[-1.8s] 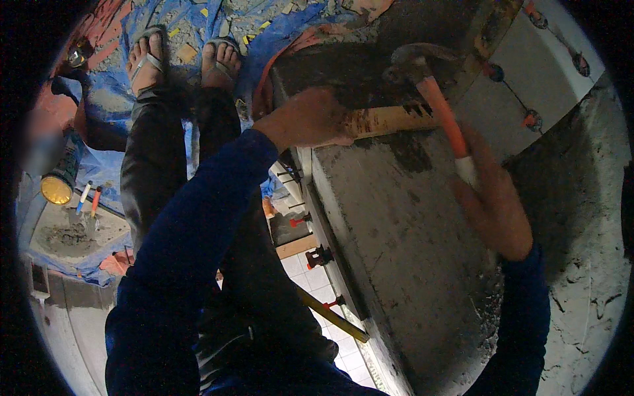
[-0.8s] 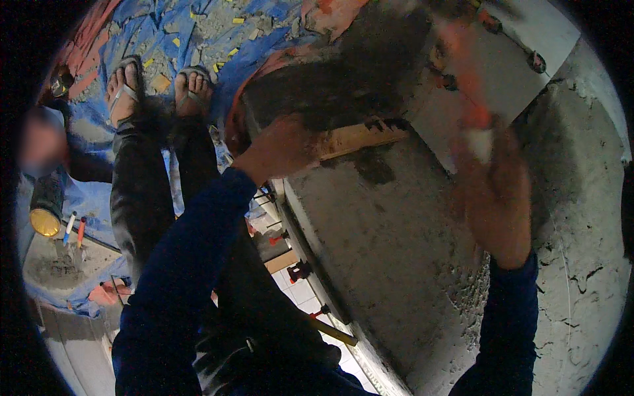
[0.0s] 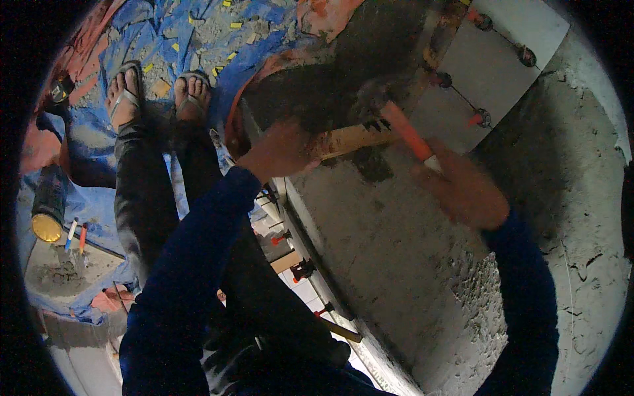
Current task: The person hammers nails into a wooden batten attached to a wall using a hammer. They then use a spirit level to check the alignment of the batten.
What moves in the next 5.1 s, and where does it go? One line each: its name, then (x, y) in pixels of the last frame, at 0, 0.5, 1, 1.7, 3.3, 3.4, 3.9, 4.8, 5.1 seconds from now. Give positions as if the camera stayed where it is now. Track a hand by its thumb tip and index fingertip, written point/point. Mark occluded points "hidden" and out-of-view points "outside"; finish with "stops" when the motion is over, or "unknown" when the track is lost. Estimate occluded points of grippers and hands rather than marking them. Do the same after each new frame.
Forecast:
claw hammer with orange and wood handle: (416, 145) (402, 142) (410, 140) (514, 68) (422, 139) (425, 145) (408, 127) (206, 89) (206, 88)
left hand: (316, 157)/(300, 143) (317, 161)/(305, 143) (314, 161)/(303, 146) (317, 162)/(304, 148) (312, 155)/(301, 141) (298, 150)/(289, 141) (278, 169)/(284, 147) (184, 297)/(158, 276) (176, 381)/(160, 376)
right hand: (413, 169)/(419, 143) (410, 157)/(414, 133) (409, 160)/(405, 132) (453, 117)/(453, 99) (421, 171)/(423, 148) (422, 173)/(430, 148) (404, 154)/(412, 134) (189, 110)/(198, 86) (192, 108)/(197, 94)

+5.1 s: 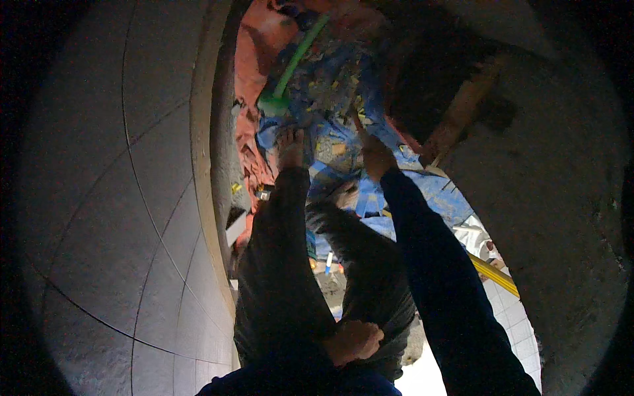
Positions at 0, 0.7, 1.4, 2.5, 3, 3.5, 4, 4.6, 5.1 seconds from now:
claw hammer with orange and wood handle: (362, 133) (373, 140) (361, 146) hidden (383, 192) (480, 138) (475, 117) (494, 127) (483, 122)
left hand: (381, 344)/(372, 340) (402, 107)/(401, 114) (474, 50)/(462, 52) (481, 56)/(473, 55) (449, 54)/(446, 52) (482, 77)/(482, 50) stops
right hand: (363, 151)/(360, 139) (380, 151)/(379, 139) (366, 169)/(373, 163) (351, 175)/(356, 160) (368, 186)/(384, 184) (460, 144)/(503, 133) (461, 119)/(501, 107) (474, 124)/(511, 111) (469, 126)/(503, 109)

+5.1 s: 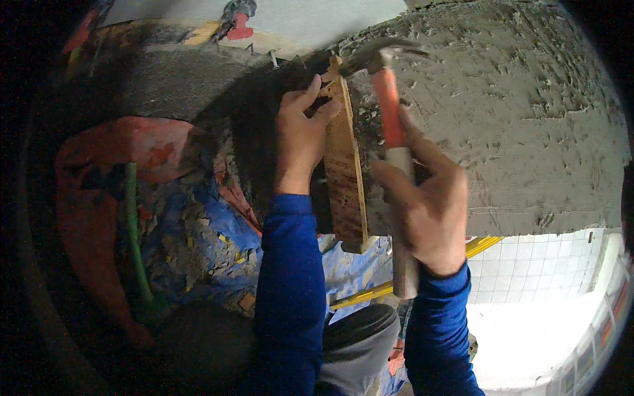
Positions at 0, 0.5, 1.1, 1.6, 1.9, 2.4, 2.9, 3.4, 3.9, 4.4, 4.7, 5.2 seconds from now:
claw hammer with orange and wood handle: (396, 151) (427, 154) (479, 274) (465, 287) (448, 293) (453, 295) (323, 334) (271, 338) (265, 337) stops
yellow spirit level: (472, 247) (472, 247) (472, 247) (472, 247) (472, 247) (472, 247) (472, 247) (472, 247) (472, 247) (480, 271) (522, 313) (484, 342)
left hand: (337, 106)/(317, 80) (336, 107)/(317, 80) (333, 103)/(311, 82) (322, 114)/(303, 103) (285, 120)/(278, 124) (207, 232)/(194, 232) (184, 190)/(178, 185) (217, 270)/(219, 265) (204, 261)/(207, 254) (198, 241)/(201, 233) (203, 152)/(204, 143) (323, 140)/(321, 138)
right hand: (390, 171)/(406, 116) (406, 172)/(426, 120) (430, 269)/(456, 252) (448, 270)/(461, 275) (427, 274)/(434, 278) (439, 279)/(447, 280) (317, 341)/(311, 319) (266, 337)/(266, 323) (317, 273)/(319, 271) (399, 263)/(408, 263) (416, 297)/(428, 302) (380, 352)/(408, 342)

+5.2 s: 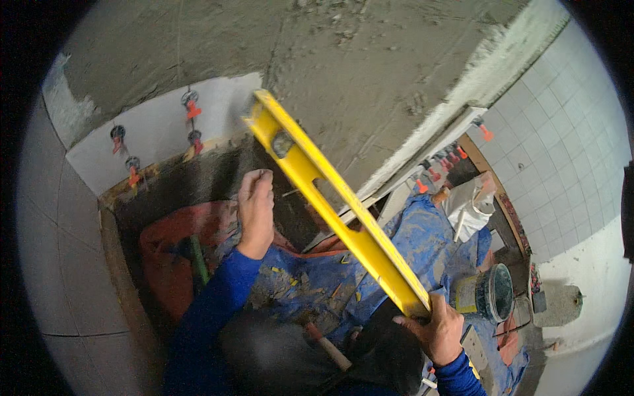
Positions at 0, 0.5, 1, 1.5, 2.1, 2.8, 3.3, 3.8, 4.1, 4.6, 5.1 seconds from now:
yellow spirit level: (371, 246) (355, 234) (358, 246) (356, 245) (363, 237) (353, 240) (368, 265) (371, 267) (351, 257) (362, 244) (343, 240)
left hand: (264, 171)/(269, 171) (270, 128)/(265, 136) (269, 122)/(271, 130) (269, 118)/(268, 125) (269, 115)/(266, 121) (269, 122)/(267, 128) (263, 121)/(260, 124) (262, 119)/(263, 125) (256, 125)/(267, 124) (267, 143)/(271, 146) (265, 142)/(265, 147)
right hand: (400, 321)/(429, 305) (376, 287)/(398, 274) (371, 286)/(392, 271) (371, 284)/(391, 269) (385, 280)/(405, 270) (371, 282)/(390, 269) (396, 317)/(407, 289) (400, 324)/(400, 309) (392, 339)/(396, 319) (405, 330)/(424, 317) (402, 334)/(409, 323)

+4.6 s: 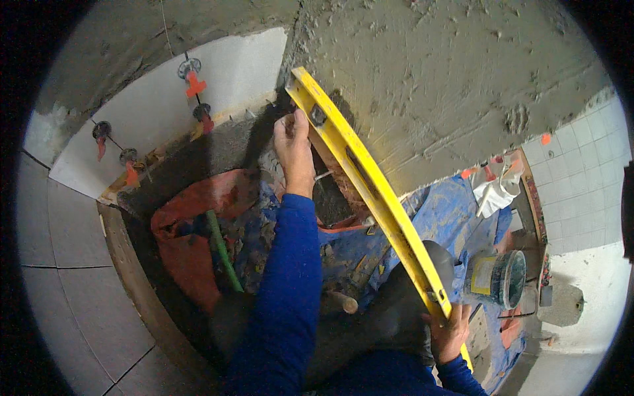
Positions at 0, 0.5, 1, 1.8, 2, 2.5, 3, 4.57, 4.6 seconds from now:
yellow spirit level: (398, 230) (374, 229) (372, 248) (375, 264) (378, 261) (387, 269) (390, 271) stops
left hand: (295, 112)/(299, 113) (291, 107)/(290, 112) (275, 118)/(272, 112) (273, 118)/(268, 108) (276, 117)/(270, 106) (278, 105)/(276, 95) (278, 107)/(272, 96) (262, 117)/(257, 105) (262, 117)/(257, 105)
right hand: (428, 318)/(448, 309) (426, 323)/(435, 314) (422, 327)/(426, 305) (416, 337)/(420, 305) (417, 334)/(420, 303) (423, 331)/(423, 299) (421, 329)/(423, 299) (420, 334)/(421, 303) (420, 334)/(421, 304)

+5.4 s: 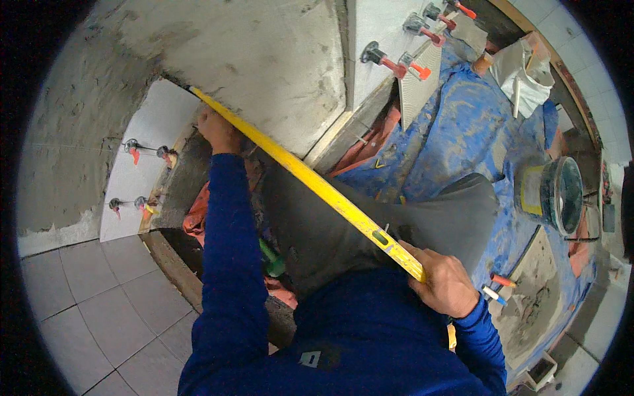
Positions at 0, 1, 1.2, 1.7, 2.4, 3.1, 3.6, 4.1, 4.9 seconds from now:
yellow spirit level: (337, 201) (345, 193) (376, 150) (381, 142) (357, 165) (337, 193) (342, 210) (344, 213) (336, 198)
left hand: (212, 103)/(219, 102) (212, 110)/(231, 107) (217, 89)/(227, 100) (221, 89)/(235, 102) (233, 92)/(227, 90) (207, 90)/(219, 91) (202, 89)/(216, 87) (202, 86)/(214, 85) (209, 89)/(220, 87)
right hand: (412, 280)/(403, 241) (425, 286)/(417, 259) (445, 281)/(439, 248) (448, 278)/(444, 244) (438, 280)/(428, 248) (409, 269)/(401, 235) (405, 273)/(398, 238) stops

